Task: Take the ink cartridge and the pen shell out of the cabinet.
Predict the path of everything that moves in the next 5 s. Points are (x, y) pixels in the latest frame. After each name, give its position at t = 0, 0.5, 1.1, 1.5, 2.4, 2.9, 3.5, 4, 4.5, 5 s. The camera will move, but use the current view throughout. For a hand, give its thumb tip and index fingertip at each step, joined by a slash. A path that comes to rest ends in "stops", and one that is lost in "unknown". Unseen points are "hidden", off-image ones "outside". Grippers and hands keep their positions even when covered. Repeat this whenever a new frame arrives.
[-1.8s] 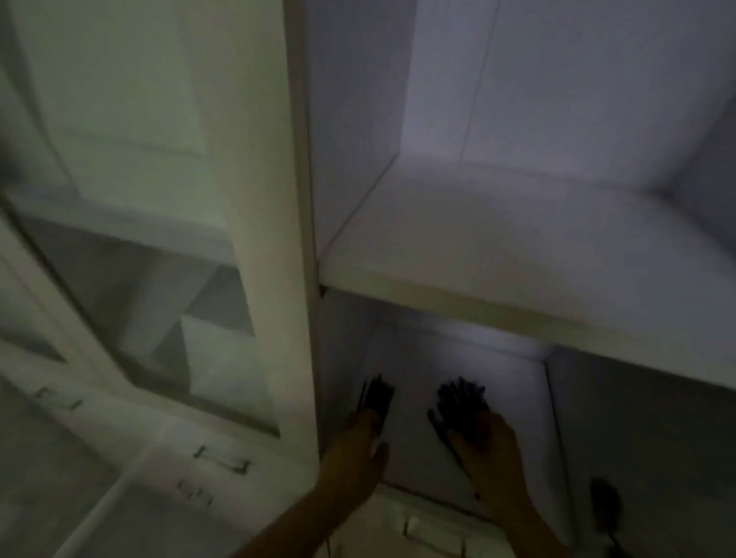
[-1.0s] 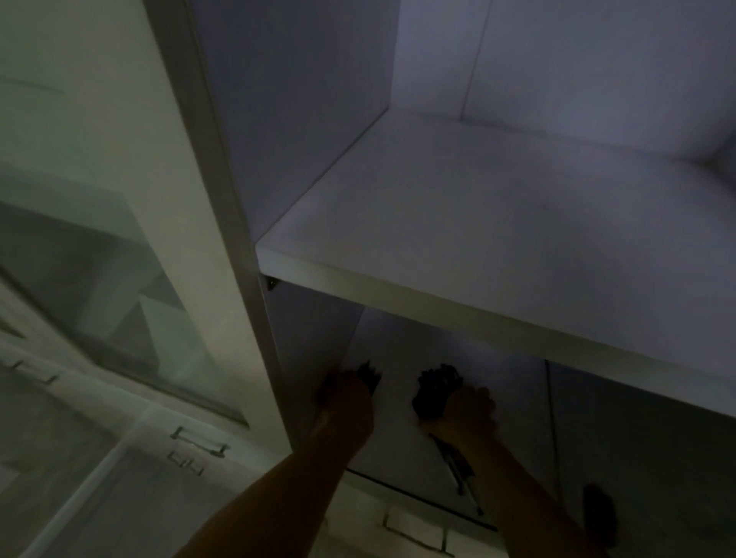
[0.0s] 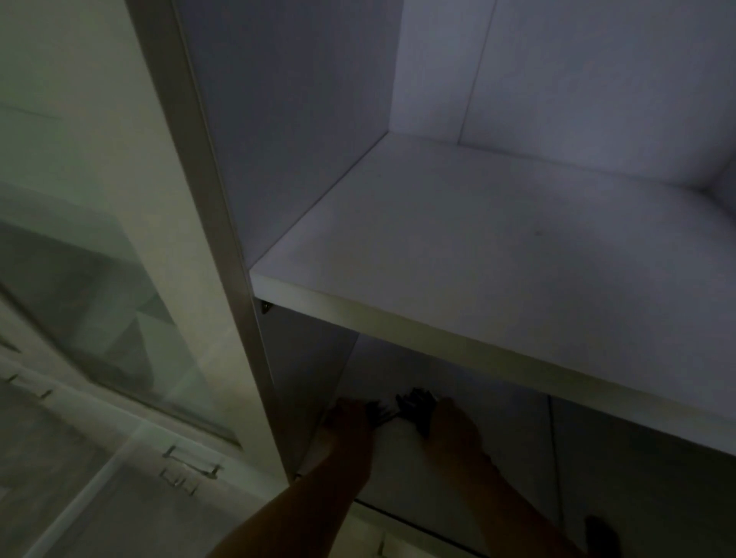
bunch of black ink cartridges: (357, 414) (351, 419) (240, 557) outside hidden hidden hidden hidden hidden hidden
bunch of pen shells: (435, 430) (435, 436) (359, 531) outside hidden hidden hidden hidden hidden hidden

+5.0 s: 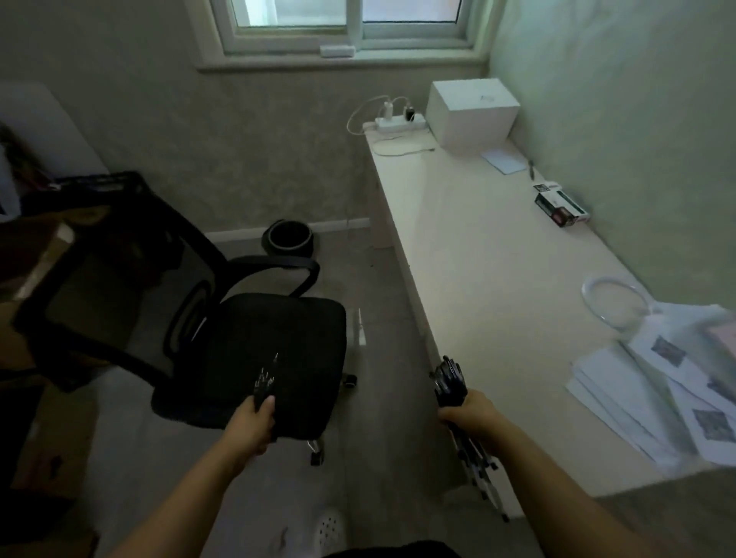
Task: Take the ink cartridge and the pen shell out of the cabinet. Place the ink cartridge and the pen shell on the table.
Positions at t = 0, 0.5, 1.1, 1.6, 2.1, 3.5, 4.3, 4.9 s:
bunch of black ink cartridges: (262, 391) (341, 295) (408, 246) (454, 201) (476, 203) (464, 221) (467, 213) (467, 213)
bunch of pen shells: (462, 420) (471, 349) (500, 320) (501, 280) (503, 283) (520, 299) (521, 295) (527, 301)
left hand: (271, 398)/(275, 407) (345, 302)/(347, 311) (413, 253)/(410, 258) (455, 210)/(451, 214) (471, 212)/(466, 212) (492, 248)/(509, 242) (486, 251)/(495, 246) (496, 234)/(497, 240)
right hand: (442, 420)/(444, 416) (454, 340)/(459, 337) (488, 306)/(495, 303) (492, 261)/(496, 260) (495, 258)/(508, 264) (498, 261)/(519, 255) (494, 267)/(494, 263) (500, 244)/(503, 250)

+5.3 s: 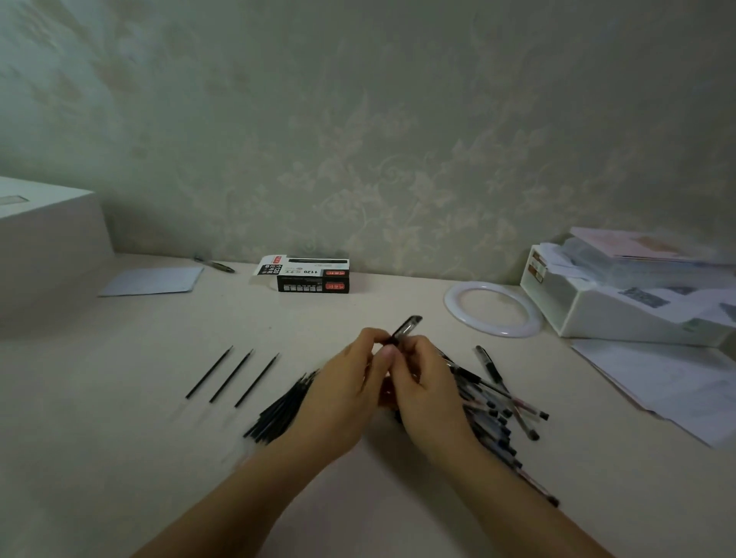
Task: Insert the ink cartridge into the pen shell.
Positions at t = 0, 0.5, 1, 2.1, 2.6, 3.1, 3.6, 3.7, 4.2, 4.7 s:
clear pen shell with black grip: (385, 347) (375, 368) (370, 374) (368, 379) (352, 357) (362, 358) (382, 366) (382, 367) (377, 366) (378, 373)
clear pen cap with black clip: (406, 327) (373, 343) (374, 345) (381, 358) (369, 362) (379, 361) stops
small silver pen tip: hidden hidden hidden hidden (369, 348) (383, 350) (399, 364) stops
left hand: (390, 347)/(399, 343) (384, 374)/(384, 379) (391, 370)/(372, 378) (394, 376)/(366, 395) (359, 356)/(349, 359) (371, 357)/(367, 356) (388, 364)/(395, 366) (387, 365)/(391, 370) (385, 364)/(388, 367) (392, 375)/(391, 375)
right hand: (387, 345)/(380, 349) (385, 357)/(385, 356) (390, 351)/(391, 376) (387, 353)/(389, 377) (384, 383)/(386, 383) (388, 369)/(393, 358) (396, 362)/(393, 364) (395, 367)/(391, 362) (396, 369)/(391, 355) (398, 372)/(393, 363)

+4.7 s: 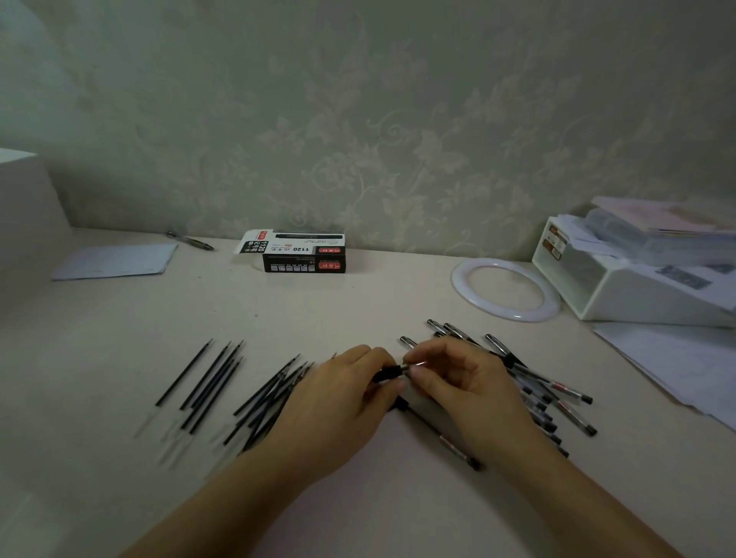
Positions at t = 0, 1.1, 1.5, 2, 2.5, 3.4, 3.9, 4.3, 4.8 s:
clear pen shell with black grip: (386, 374) (394, 365) (385, 359) (377, 355) (391, 356) (381, 357) (335, 347) (331, 379) (346, 352)
small silver pen tip: (412, 367) (420, 357) (413, 370) (405, 387) (397, 403) stops
black ink cartridge: hidden hidden hidden hidden hidden hidden hidden (329, 367) (356, 379)
left hand: (404, 377)/(402, 375) (397, 367)/(403, 356) (385, 357)/(394, 346) (379, 355)/(386, 346) (397, 361)/(405, 347) (389, 361)/(396, 352) (345, 346)/(343, 337) (353, 392)/(328, 388) (362, 356)/(349, 377)
right hand: (409, 371)/(405, 362) (420, 359)/(421, 351) (437, 348)/(431, 344) (403, 406)/(393, 406) (419, 350)/(406, 347) (522, 337)/(509, 331) (510, 338)/(505, 337) (467, 340)/(462, 338) (403, 377)/(403, 381)

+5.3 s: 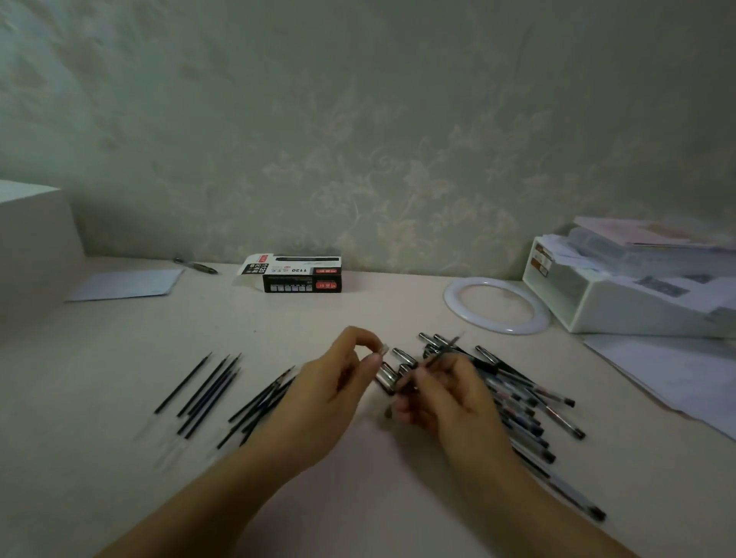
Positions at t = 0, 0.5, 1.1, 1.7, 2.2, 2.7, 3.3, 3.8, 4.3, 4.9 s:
clear pen shell with black grip: (370, 359) (373, 381) (376, 388) (339, 393) (355, 373) (364, 383) (372, 392) stops
small silver pen tip: (389, 412) (389, 412) (387, 411) (385, 411) (399, 374) (397, 377) (395, 389) (395, 386) (397, 386) (393, 391)
black ink cartridge: (428, 361) (456, 357) (415, 369) (362, 385) hidden hidden hidden hidden hidden hidden
left hand: (383, 358)/(386, 359) (390, 380)/(396, 377) (396, 386)/(403, 385) (356, 415)/(356, 394) (372, 371)/(376, 362) (380, 385)/(391, 377) (388, 395)/(394, 392) stops
right hand: (416, 369)/(414, 372) (453, 351)/(447, 356) (397, 388)/(396, 381) (381, 411)/(382, 404) (404, 386)/(400, 377) (405, 383)/(399, 372) (394, 388)/(392, 394) (393, 383)/(393, 401) (391, 389)/(391, 387) (394, 393)/(394, 404)

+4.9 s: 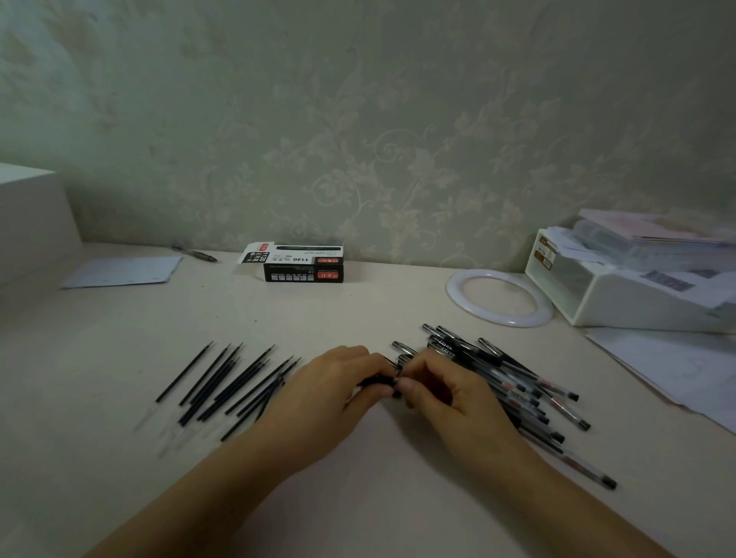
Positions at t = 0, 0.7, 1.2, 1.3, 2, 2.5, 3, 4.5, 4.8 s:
clear pen shell with black grip: (375, 381) (348, 358) (349, 370) (348, 371) (362, 374) (362, 376) (266, 311) (214, 370) (214, 370)
clear pen cap with black clip: hidden (379, 380) (390, 374) (392, 378) (390, 373) (390, 376) (285, 299) (252, 341) (252, 341)
small silver pen tip: (398, 382) (375, 351) (375, 367) (376, 369) hidden hidden hidden hidden hidden
capped clear pen shell with black grip: hidden hidden hidden hidden hidden hidden (427, 362) (399, 354) (380, 358)
left hand: (394, 385)/(399, 385) (365, 356)/(367, 356) (365, 365)/(369, 362) (365, 366)/(370, 363) (380, 370)/(387, 369) (381, 368)/(382, 375) (263, 311)/(266, 308) (373, 328)/(378, 332) (386, 353)/(393, 357)
right hand: (399, 384)/(399, 395) (386, 385)/(395, 359) (411, 376)/(403, 373) (412, 375)/(402, 369) (407, 376)/(400, 364) (407, 379)/(399, 364) (412, 368)/(408, 344) (398, 355)/(391, 366) (382, 376)/(374, 375)

